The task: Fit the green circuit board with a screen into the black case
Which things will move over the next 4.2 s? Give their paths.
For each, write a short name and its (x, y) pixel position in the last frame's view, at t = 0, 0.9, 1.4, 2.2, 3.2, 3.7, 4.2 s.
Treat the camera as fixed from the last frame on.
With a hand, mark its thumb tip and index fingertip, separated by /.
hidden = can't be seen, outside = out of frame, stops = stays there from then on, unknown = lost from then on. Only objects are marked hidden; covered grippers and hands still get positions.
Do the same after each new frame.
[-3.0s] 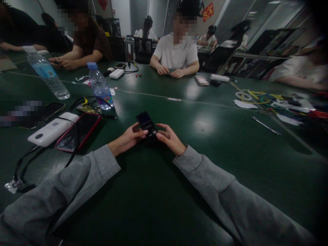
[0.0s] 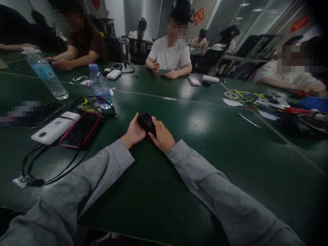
black case: (147, 124) (165, 117) (165, 117) (159, 120) (160, 121) stops
right hand: (148, 133)/(151, 116) (168, 125)/(169, 112) (166, 125)/(170, 111) (161, 127)/(163, 113) (164, 124)/(164, 117) (164, 123)/(163, 118) (166, 121)/(165, 118)

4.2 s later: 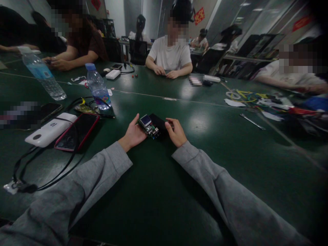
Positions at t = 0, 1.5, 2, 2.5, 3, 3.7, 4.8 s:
black case: (159, 124) (159, 124) (159, 124) (160, 124) (170, 120) (167, 122) (168, 122)
right hand: (166, 123)/(165, 119) (161, 127)/(162, 124) (160, 128)/(161, 122) (161, 128)/(164, 119) (171, 124)/(178, 115) (166, 128)/(170, 119) (167, 125)/(167, 118)

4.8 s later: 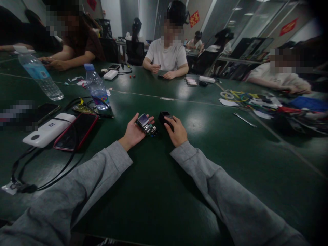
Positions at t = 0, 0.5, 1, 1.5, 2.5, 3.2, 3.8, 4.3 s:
black case: (166, 121) (167, 128) (163, 131) (160, 130) (163, 123) (149, 122) (149, 125) (151, 126)
right hand: (166, 124)/(165, 117) (164, 132)/(168, 121) (159, 136)/(166, 126) (155, 136)/(164, 126) (161, 130)/(168, 120) (152, 132)/(152, 119) (158, 123)/(159, 119) (154, 124)/(156, 122)

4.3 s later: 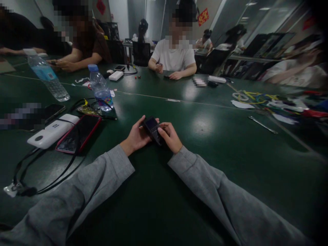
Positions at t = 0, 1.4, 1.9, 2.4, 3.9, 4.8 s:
black case: (154, 130) (159, 125) (158, 125) (158, 125) (156, 130) (141, 151)
left hand: (146, 117)/(158, 119) (158, 127)/(155, 121) (158, 128)/(155, 121) (159, 128)/(156, 121) (150, 117)/(153, 124) (136, 136)/(142, 143)
right hand: (158, 129)/(160, 126) (161, 127)/(168, 128) (160, 128)/(167, 129) (159, 129)/(167, 130) (153, 136)/(158, 123) (154, 160)/(157, 151)

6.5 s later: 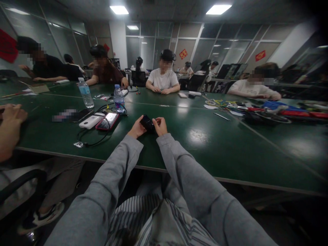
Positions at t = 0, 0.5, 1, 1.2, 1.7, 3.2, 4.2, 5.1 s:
right hand: (154, 120)/(156, 120) (147, 128)/(150, 120) (149, 129)/(152, 121) (150, 128)/(153, 121) (150, 128)/(154, 121) (147, 129)/(151, 121) stops

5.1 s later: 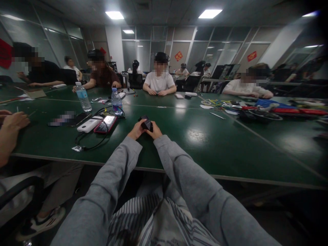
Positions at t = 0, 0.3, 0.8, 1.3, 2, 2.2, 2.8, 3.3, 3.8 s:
black case: (147, 124) (146, 123) (161, 118) (157, 123) (158, 121) (153, 116) (143, 125) (145, 124) (147, 126)
left hand: (146, 120)/(147, 121) (139, 115)/(147, 120) (135, 117)/(144, 119) (134, 118)/(144, 119) (133, 118)/(144, 119) (133, 117)/(144, 119) (136, 116)/(143, 119) (144, 119)/(147, 120) (145, 121)/(149, 121)
right hand: (145, 131)/(148, 123) (146, 129)/(148, 123) (159, 122)/(166, 115) (156, 127)/(162, 120) (158, 124)/(162, 119) (154, 121)/(158, 114) (144, 132)/(146, 121) (147, 123)/(150, 122) (147, 123)/(150, 123)

